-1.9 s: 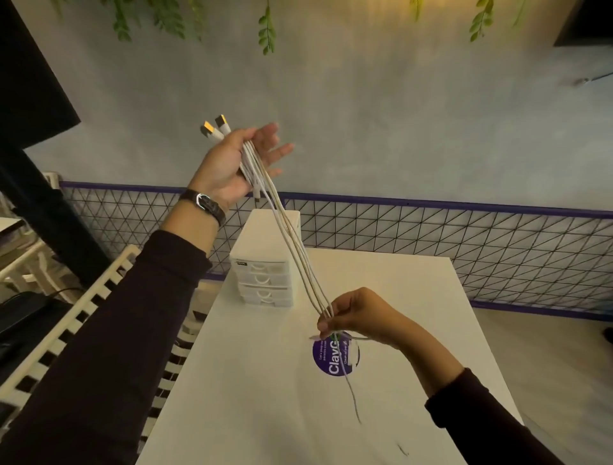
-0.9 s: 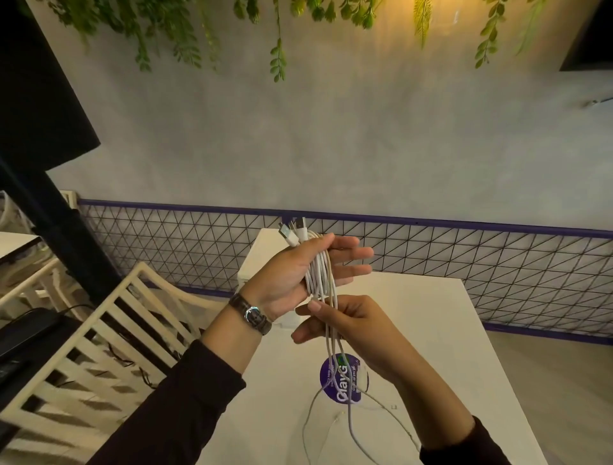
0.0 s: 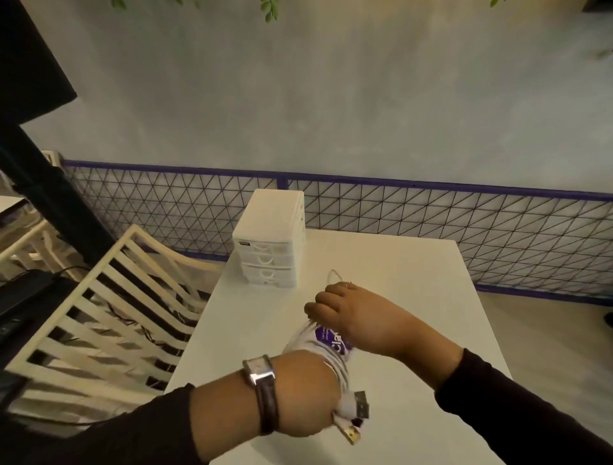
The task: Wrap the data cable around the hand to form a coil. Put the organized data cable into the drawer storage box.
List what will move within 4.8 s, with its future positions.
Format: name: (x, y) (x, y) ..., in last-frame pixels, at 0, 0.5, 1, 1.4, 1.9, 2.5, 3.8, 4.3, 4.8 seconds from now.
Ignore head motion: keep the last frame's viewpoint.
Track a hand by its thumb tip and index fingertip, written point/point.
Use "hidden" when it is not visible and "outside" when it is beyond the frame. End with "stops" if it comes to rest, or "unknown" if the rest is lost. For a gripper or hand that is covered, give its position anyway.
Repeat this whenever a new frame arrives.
bundle of white data cables: (330, 362) (286, 305) (305, 277) (310, 282) (295, 295) (315, 317) (292, 376) (296, 352) (308, 324)
left hand: outside (303, 265)/(294, 229) (339, 273)/(330, 253) (302, 245)/(318, 230) (295, 242)/(323, 238) (328, 290)/(365, 301) (325, 354)/(300, 343) (344, 340)/(339, 356) (319, 255)/(318, 295)
right hand: (329, 321)/(313, 310) (323, 305)/(314, 296) (344, 278)/(333, 251) (330, 287)/(324, 259) (328, 326)/(321, 318) (332, 346)/(322, 341) (294, 339)/(302, 280) (306, 340)/(310, 311) (319, 326)/(316, 289)

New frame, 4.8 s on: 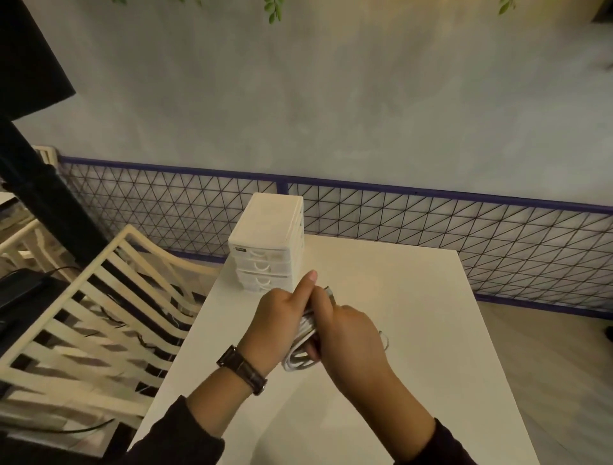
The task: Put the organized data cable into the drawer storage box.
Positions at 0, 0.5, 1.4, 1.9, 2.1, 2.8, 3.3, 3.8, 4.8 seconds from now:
bundle of white data cables: (303, 343) (292, 350) (307, 324) (316, 326) (306, 327) (281, 323) (291, 329) (301, 333) (330, 348)
left hand: (317, 270)/(314, 311) (318, 306)/(313, 324) (332, 317)/(293, 287) (321, 301)/(315, 304) (301, 291)/(299, 294) (272, 289)/(272, 290) (287, 292)/(284, 292) (298, 299)/(295, 300) (338, 312)/(337, 310)
right hand: (315, 345)/(312, 305) (300, 323)/(300, 301) (315, 322)/(320, 320) (315, 328)/(314, 326) (303, 337)/(309, 325) (336, 368)/(332, 346) (363, 350)/(354, 348) (345, 306)/(347, 309) (338, 326)/(333, 299)

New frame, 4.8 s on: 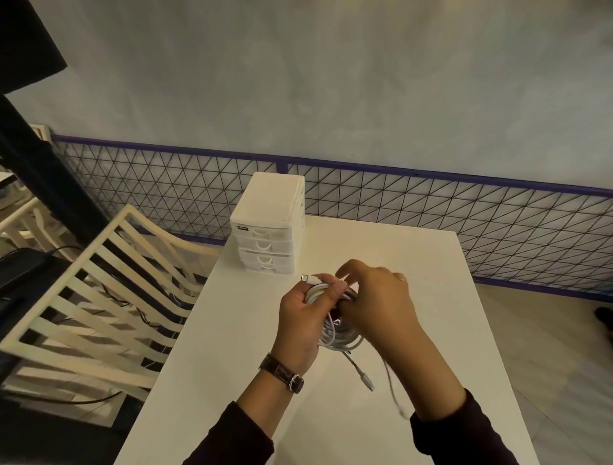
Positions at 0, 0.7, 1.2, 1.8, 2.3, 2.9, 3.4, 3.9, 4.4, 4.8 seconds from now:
bundle of white data cables: (334, 318) (330, 308) (324, 279) (311, 265) (314, 279) (330, 297) (334, 308) (335, 300) (351, 303) (326, 276)
left hand: (342, 284)/(341, 282) (326, 264)/(327, 268) (319, 243)/(321, 238) (300, 231)/(304, 226) (311, 246)/(311, 243) (333, 260)/(332, 258) (341, 269)/(343, 268) (334, 262)/(337, 261) (362, 280)/(359, 276) (316, 240)/(321, 238)
right hand: (341, 298)/(337, 273) (351, 275)/(332, 280) (329, 310)/(316, 297) (329, 328)/(326, 343) (351, 290)/(344, 279) (329, 275)/(350, 232) (337, 293)/(327, 277) (354, 264)/(329, 279) (342, 281)/(324, 276) (317, 326)/(316, 322)

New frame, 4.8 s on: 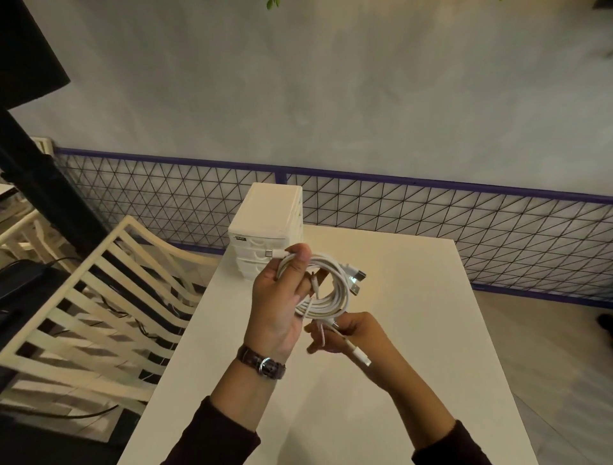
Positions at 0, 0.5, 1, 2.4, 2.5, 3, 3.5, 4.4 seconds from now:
bundle of white data cables: (321, 288) (334, 299) (336, 302) (323, 306) (321, 308) (334, 318) (337, 315) (320, 278)
left hand: (310, 253)/(315, 250) (321, 262)/(328, 264) (328, 266)/(330, 271) (329, 270)/(330, 271) (325, 270)/(326, 269) (345, 285)/(348, 280) (339, 279)/(344, 282) (292, 241)/(304, 246)
right hand: (313, 337)/(312, 334) (366, 276)/(363, 263) (380, 266)/(378, 252) (327, 281)/(346, 255) (319, 287)/(342, 239) (333, 299)/(321, 266) (333, 320)/(331, 319) (335, 312)/(331, 313)

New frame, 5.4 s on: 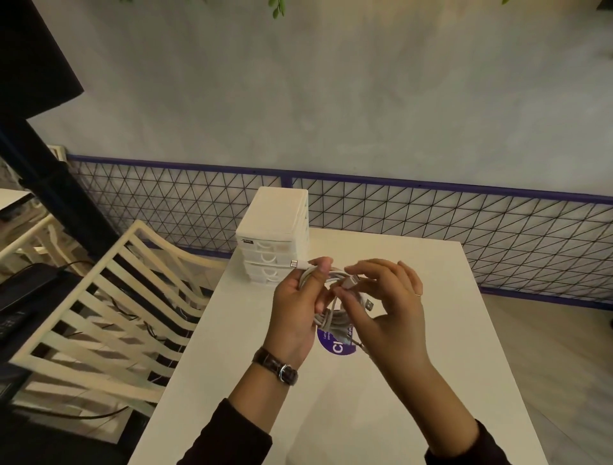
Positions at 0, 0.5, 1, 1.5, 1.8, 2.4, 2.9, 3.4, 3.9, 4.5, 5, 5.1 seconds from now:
bundle of white data cables: (331, 303) (338, 307) (345, 306) (365, 314) (352, 338) (343, 344) (345, 343) (340, 348) (339, 351) stops
left hand: (327, 261)/(334, 263) (331, 267)/(345, 265) (363, 293)/(357, 283) (317, 287)/(358, 325) (350, 312)/(372, 318) (332, 321)/(349, 298) (351, 322)/(359, 302) (342, 321)/(350, 307) (343, 321)/(349, 309) (344, 322)/(339, 305) (334, 325)/(338, 308) (335, 323)/(338, 306)
right hand: (337, 288)/(345, 269) (345, 287)/(340, 285) (350, 298)/(342, 295) (357, 288)/(369, 284) (357, 308)/(362, 298) (357, 327)/(353, 310) (372, 315)/(362, 286) (372, 323)/(350, 294) (372, 351)/(345, 314) (358, 320)/(354, 322) (351, 320)/(354, 322) (353, 322)/(351, 322)

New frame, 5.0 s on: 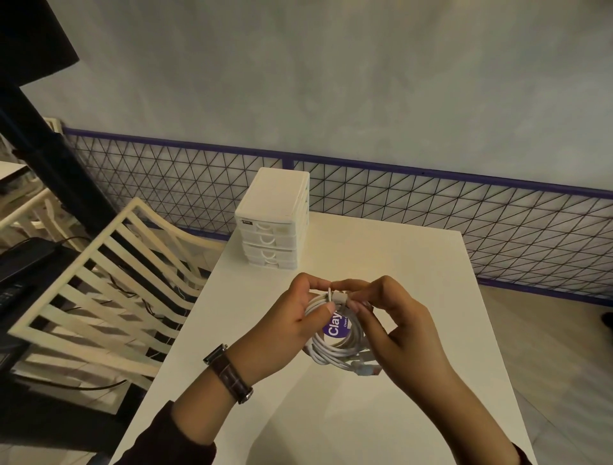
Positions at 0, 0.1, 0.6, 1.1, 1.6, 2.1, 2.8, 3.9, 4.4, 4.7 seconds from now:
bundle of white data cables: (335, 332) (334, 332) (332, 333) (333, 328) (338, 328) (339, 335) (341, 336) (370, 289) (371, 297) (371, 297)
left hand: (333, 306)/(337, 289) (333, 304)/(337, 288) (334, 300)/(342, 270) (338, 300)/(353, 285) (347, 300)/(361, 282) (351, 307)/(353, 308) (337, 307)/(350, 309) (311, 298)/(316, 299) (311, 303)/(316, 305) (300, 287)/(307, 287)
right hand: (349, 301)/(352, 303) (352, 303)/(349, 303) (351, 304)/(348, 303) (350, 293)/(349, 295) (349, 294)/(338, 289) (334, 293)/(325, 286) (356, 313)/(346, 298) (381, 292)/(380, 291) (388, 292)/(404, 302) (367, 264)/(372, 254)

